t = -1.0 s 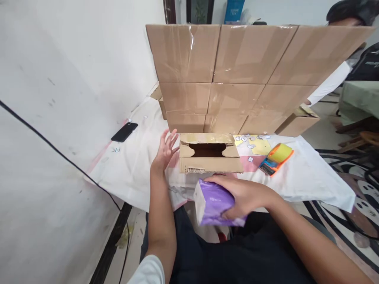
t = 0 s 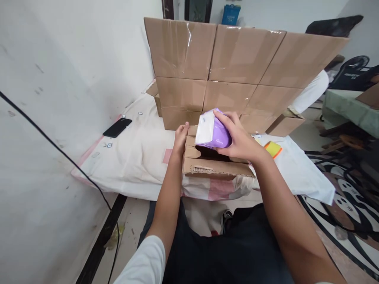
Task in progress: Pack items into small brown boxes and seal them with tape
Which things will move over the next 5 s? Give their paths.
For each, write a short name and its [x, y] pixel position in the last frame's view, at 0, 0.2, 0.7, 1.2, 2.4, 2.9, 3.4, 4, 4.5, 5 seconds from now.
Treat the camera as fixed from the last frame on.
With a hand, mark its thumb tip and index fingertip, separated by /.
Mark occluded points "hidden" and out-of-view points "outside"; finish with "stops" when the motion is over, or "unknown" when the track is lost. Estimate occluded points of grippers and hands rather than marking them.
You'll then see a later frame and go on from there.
small brown cardboard box: [211, 155] [217, 157] [219, 157] [217, 157] [216, 159] [214, 163] [217, 163] [216, 163] [214, 162] [221, 162]
purple tissue pack: [213, 131] [217, 131] [222, 139] [209, 150] [213, 159] [213, 159] hidden hidden hidden hidden
orange and blue tape dispenser with yellowish roll: [272, 150] [272, 150] [272, 150] [272, 150] [272, 150] [272, 150] [272, 150] [272, 150] [266, 155] [259, 161]
right hand: [213, 150]/[214, 110] [217, 150]/[217, 112] [225, 155]/[217, 123] [207, 162]/[200, 141] [243, 148]/[241, 136] [243, 178]/[239, 149] [237, 163]/[243, 141] [247, 157]/[246, 144] unknown

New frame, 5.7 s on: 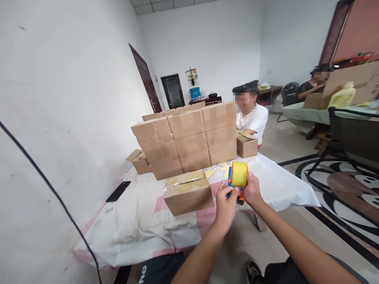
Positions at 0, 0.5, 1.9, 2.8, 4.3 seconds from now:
left hand: [237, 187]/[240, 199] [242, 200]/[246, 211] [230, 204]/[233, 215] [232, 206]/[233, 219] [227, 204]/[231, 214]

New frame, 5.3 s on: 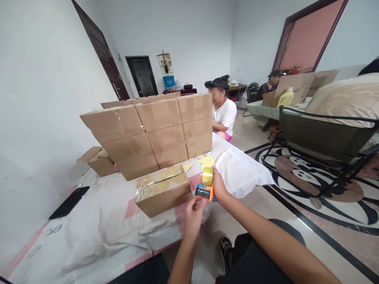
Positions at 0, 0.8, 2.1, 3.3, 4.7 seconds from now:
left hand: [205, 198]/[206, 201] [209, 202]/[211, 206] [203, 204]/[213, 222] [202, 199]/[204, 215] [210, 198]/[207, 215]

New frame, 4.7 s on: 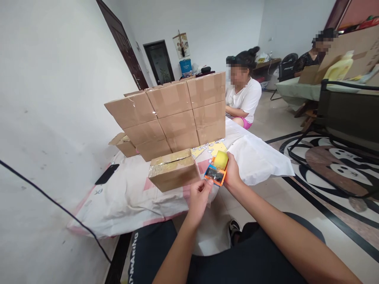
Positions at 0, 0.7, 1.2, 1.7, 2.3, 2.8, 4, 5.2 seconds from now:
orange and blue tape dispenser with yellowish roll: [217, 168] [218, 168] [223, 161] [227, 156] stops
strip of clear tape: hidden hidden [211, 175] [203, 175] [188, 176] [177, 169] [150, 164] [160, 163]
left hand: [212, 179]/[209, 194] [217, 182]/[206, 194] [213, 180]/[205, 193] [204, 176]/[199, 190] [186, 174]/[186, 185] [179, 173]/[183, 180] [151, 177]/[149, 173] [169, 175]/[167, 168]

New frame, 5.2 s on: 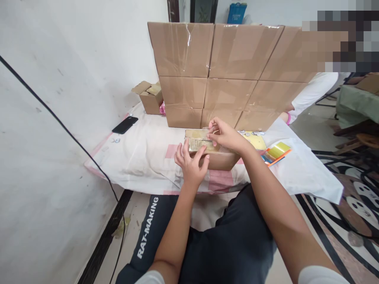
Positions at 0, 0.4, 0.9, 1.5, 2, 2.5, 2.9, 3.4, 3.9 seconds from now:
small brown cardboard box: [211, 150] [211, 150] [211, 150] [206, 149] [201, 148] [201, 149] [200, 148] stops
small white label sticker: hidden hidden hidden [244, 153] [244, 153] [244, 153] [244, 153] [244, 153] [236, 154]
right hand: [208, 137]/[211, 129] [210, 132]/[211, 132] [209, 134]/[210, 134] [224, 144]/[223, 134] [256, 142]/[251, 142] [247, 142]/[244, 143] [252, 145]/[248, 139] [246, 153]/[244, 154] [237, 154]/[237, 155]

